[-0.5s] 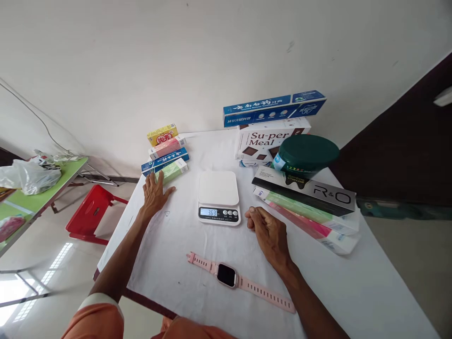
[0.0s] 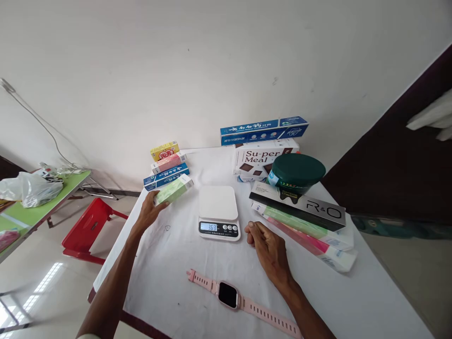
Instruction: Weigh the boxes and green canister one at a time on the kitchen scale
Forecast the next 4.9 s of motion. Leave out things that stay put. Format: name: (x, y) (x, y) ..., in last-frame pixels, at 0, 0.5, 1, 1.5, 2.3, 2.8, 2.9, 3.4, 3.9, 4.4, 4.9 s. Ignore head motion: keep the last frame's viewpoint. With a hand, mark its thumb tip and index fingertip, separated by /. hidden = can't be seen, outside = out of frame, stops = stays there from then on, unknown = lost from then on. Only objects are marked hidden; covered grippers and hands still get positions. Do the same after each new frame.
light green toothpaste box: (173, 190) (217, 194) (217, 195) (217, 195) (218, 193) (257, 179) (291, 186) (311, 196) (304, 198) stops
small blue toothpaste box: (166, 176) (166, 176) (166, 176) (166, 176) (166, 176) (166, 176) (166, 176) (166, 176) (166, 176) (173, 175) (170, 187)
left hand: (168, 200)/(163, 193) (204, 204)/(203, 191) (194, 195)/(192, 183) (178, 192)/(183, 193) (213, 203)/(212, 189) (245, 192)/(242, 171) (275, 197)/(275, 174) (287, 198)/(293, 178) (229, 183)/(223, 163) (169, 172)/(155, 166) (162, 202)/(155, 196)

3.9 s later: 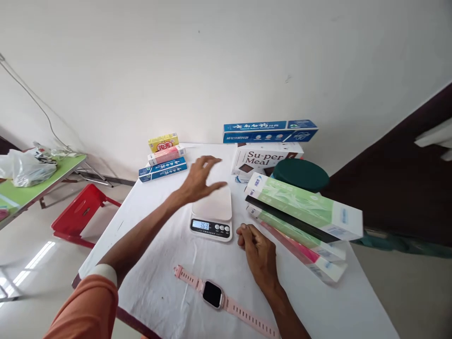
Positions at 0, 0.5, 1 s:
small blue toothpaste box: (163, 169) (169, 168) (165, 181)
left hand: (226, 184)/(222, 161) (166, 165)/(152, 157) (155, 195)/(148, 189)

